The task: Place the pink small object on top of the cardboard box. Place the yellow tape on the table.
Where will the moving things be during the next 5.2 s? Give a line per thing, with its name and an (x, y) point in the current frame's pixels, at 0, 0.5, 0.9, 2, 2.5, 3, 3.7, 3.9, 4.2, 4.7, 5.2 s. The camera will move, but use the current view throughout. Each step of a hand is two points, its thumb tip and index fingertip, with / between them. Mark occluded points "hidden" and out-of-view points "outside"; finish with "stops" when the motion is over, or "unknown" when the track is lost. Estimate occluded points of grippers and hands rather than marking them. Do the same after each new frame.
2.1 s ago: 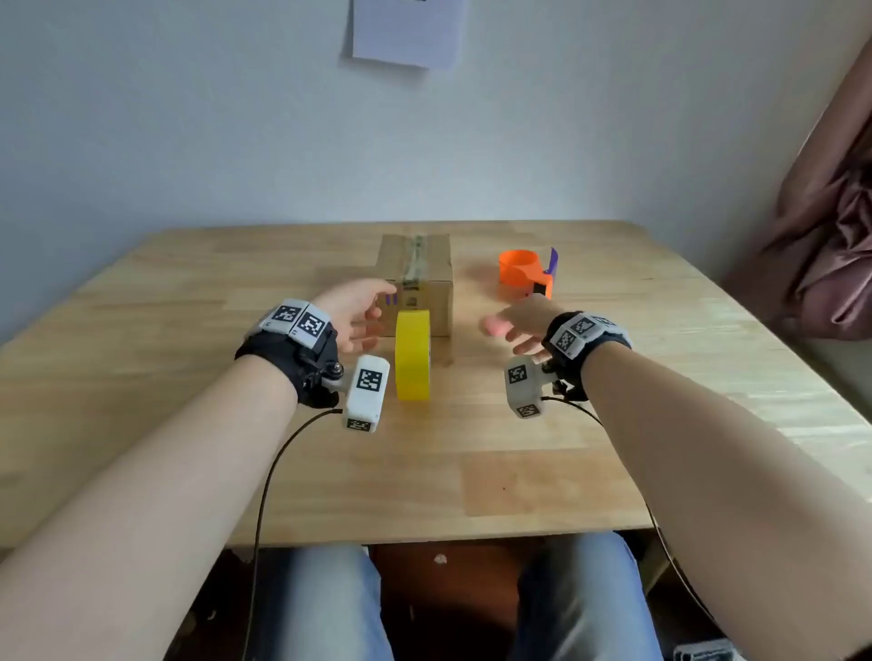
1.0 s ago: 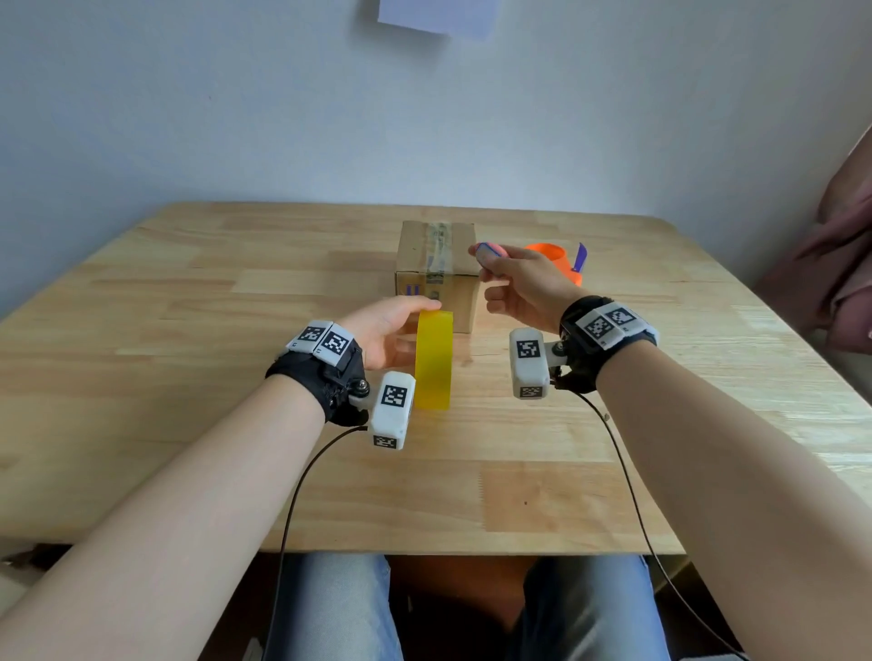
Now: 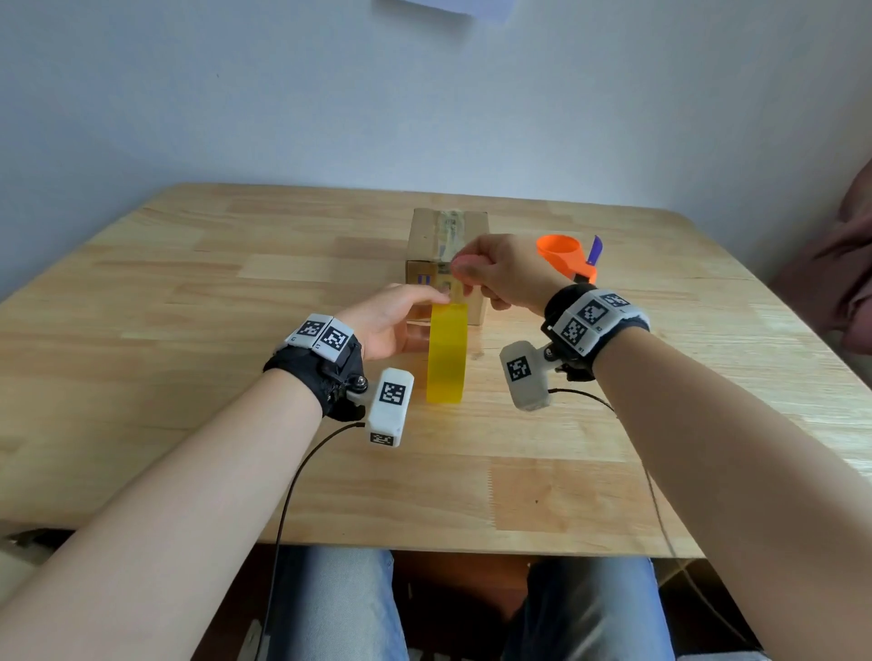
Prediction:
small round pink cutter: (458, 267) (453, 278) (450, 280) (463, 279) (474, 282) (494, 283) (475, 272) (453, 277) (468, 285) (524, 315) (554, 322)
yellow tape roll: (447, 353) (447, 352) (448, 352) (446, 354) (446, 353) (448, 356) (450, 357) (451, 356) (447, 357) (456, 359) (463, 361)
right hand: (459, 264)/(459, 269) (446, 290)/(452, 283) (444, 293)/(447, 287) (451, 294)/(460, 288) (464, 296)/(471, 293) (483, 295)/(492, 291) (461, 286)/(472, 282) (445, 292)/(454, 285) (466, 295)/(470, 293) (520, 308)/(522, 317) (547, 322)/(565, 322)

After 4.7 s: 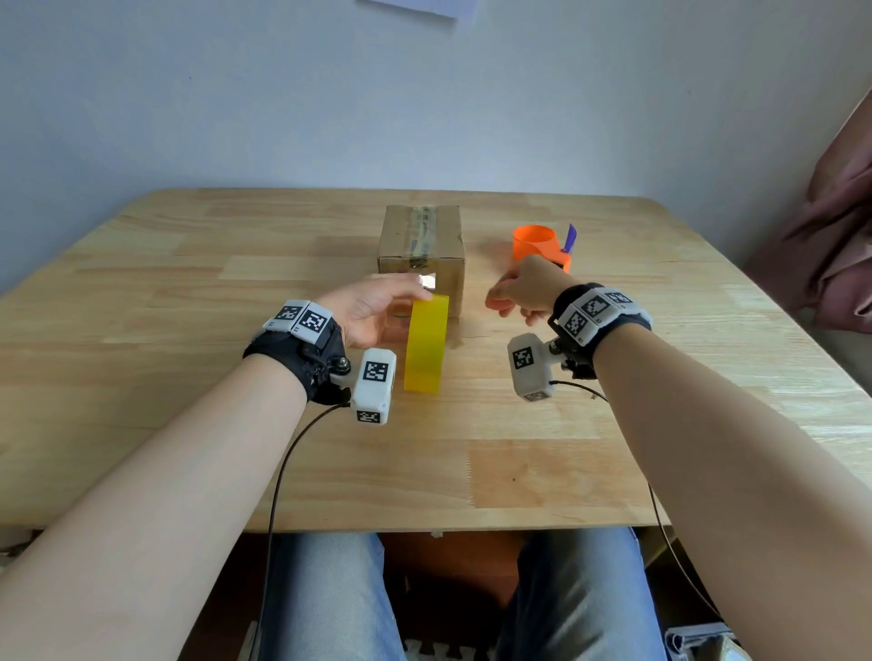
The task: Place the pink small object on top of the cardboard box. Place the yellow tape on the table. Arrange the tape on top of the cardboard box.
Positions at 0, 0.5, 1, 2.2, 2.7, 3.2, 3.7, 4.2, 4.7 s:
small round pink cutter: (499, 303) (529, 309) hidden (540, 312) stops
yellow tape roll: (426, 343) (433, 345) (432, 354) (596, 337) stops
cardboard box: (421, 255) (421, 255) (421, 255) (421, 255) (420, 272) (419, 273) (418, 274) (419, 272) (426, 272)
left hand: (430, 300)/(431, 285) (433, 300)/(431, 295) (434, 287)/(433, 293) (433, 293)/(426, 305) (421, 301)/(410, 310) (422, 299)/(412, 314) (420, 301)/(407, 321) (388, 262)/(378, 252) (433, 267)/(418, 270)
right hand: (495, 296)/(498, 305) (522, 309)/(541, 310) (417, 310)/(425, 339) (523, 262)/(537, 279) (410, 255)/(411, 260) (402, 275)/(412, 257) (408, 286)/(417, 259) (411, 289)/(417, 257) (426, 298)/(432, 257)

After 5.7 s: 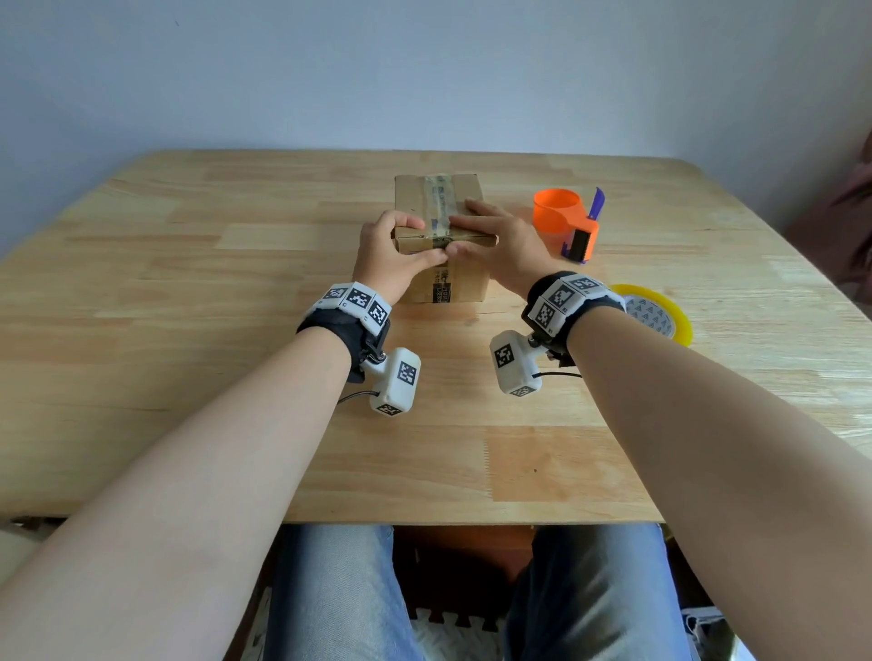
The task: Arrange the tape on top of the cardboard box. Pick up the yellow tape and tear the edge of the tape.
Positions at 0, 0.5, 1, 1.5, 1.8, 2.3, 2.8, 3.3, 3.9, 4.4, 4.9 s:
yellow tape roll: (646, 316) (646, 316) (636, 346) (612, 339) (496, 312) (462, 299) (464, 300) (464, 315) (469, 320) (472, 320) (464, 321)
cardboard box: (440, 237) (417, 226) (409, 220) stops
left hand: (446, 253)/(421, 228) (399, 250)/(387, 205) (470, 234)/(486, 226) (532, 295)/(530, 294) (503, 276)/(496, 276) (475, 280)/(471, 276) (474, 298)/(474, 286) (482, 298)/(478, 290) (491, 280)/(486, 296) (500, 282)/(489, 296) (489, 281)/(481, 296)
right hand: (447, 249)/(452, 217) (446, 263)/(434, 203) (560, 301)/(593, 295) (560, 295)/(573, 288) (490, 252)/(487, 240) (459, 250)/(454, 235) (457, 249)/(455, 234) (453, 247)/(465, 252) (476, 248)/(468, 253) (479, 249)/(469, 253) (478, 257)/(466, 258)

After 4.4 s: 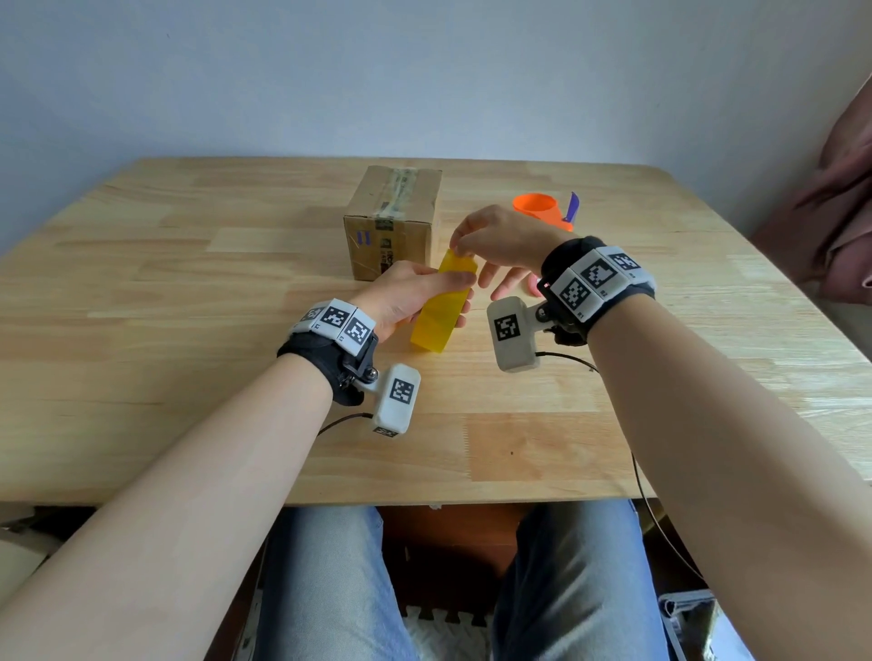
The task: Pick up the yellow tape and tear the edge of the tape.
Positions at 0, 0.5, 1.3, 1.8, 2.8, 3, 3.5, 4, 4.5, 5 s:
yellow tape roll: (443, 303) (437, 302) (441, 303) (440, 302) (464, 270) stops
left hand: (478, 278)/(468, 292) (467, 277)/(461, 292) (477, 280)/(467, 296) (471, 278)/(465, 291) (442, 259)/(433, 254) (440, 260)/(432, 261) (437, 270)/(433, 268) stops
right hand: (458, 248)/(449, 252) (457, 255)/(446, 256) (458, 251)/(445, 252) (450, 250)/(467, 265) (447, 272)/(449, 276) (449, 267)/(455, 279) (445, 274)/(483, 286) stops

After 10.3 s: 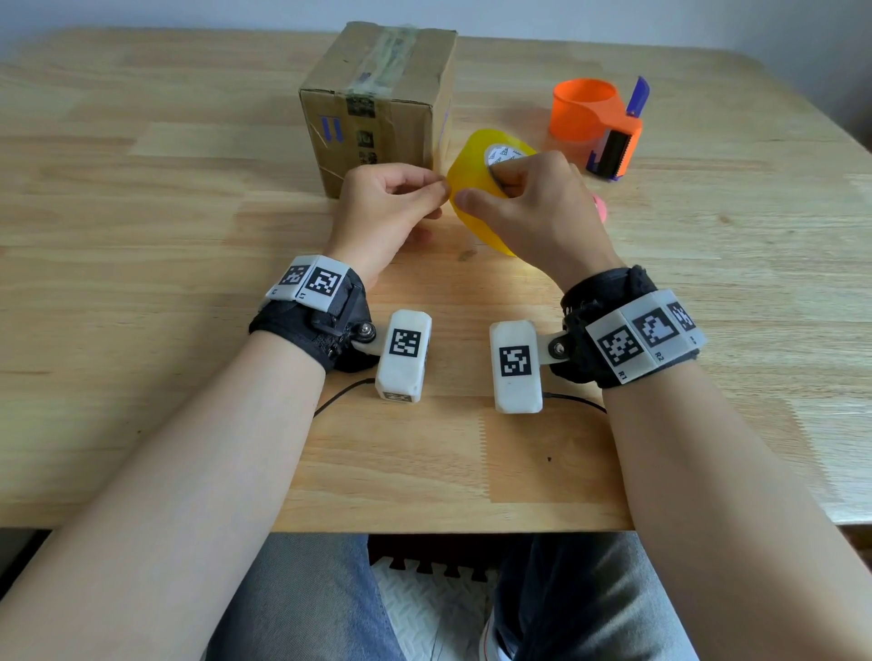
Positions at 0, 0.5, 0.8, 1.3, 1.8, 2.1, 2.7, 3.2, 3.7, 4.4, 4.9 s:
yellow tape roll: (489, 187) (492, 185) (492, 185) (491, 184) (493, 186) (492, 189) (494, 172) (457, 180) (462, 194) (457, 187) (452, 186)
left hand: (445, 186)/(447, 187) (445, 187)/(447, 189) (446, 187)/(448, 190) (446, 185)/(448, 186) (445, 186)/(449, 187) (440, 191)/(449, 193) (451, 169)/(453, 170) (438, 170)/(455, 176) (451, 167)/(460, 155) (455, 170)/(457, 161) (450, 164)/(453, 156)
right hand: (461, 190)/(507, 214) (461, 188)/(509, 214) (463, 189)/(509, 215) (457, 184)/(505, 215) (462, 189)/(508, 217) (462, 197)/(517, 214) (472, 154)/(501, 195) (475, 135)/(487, 107) (481, 132)/(487, 123) (487, 133)/(487, 149) (472, 149)/(483, 118)

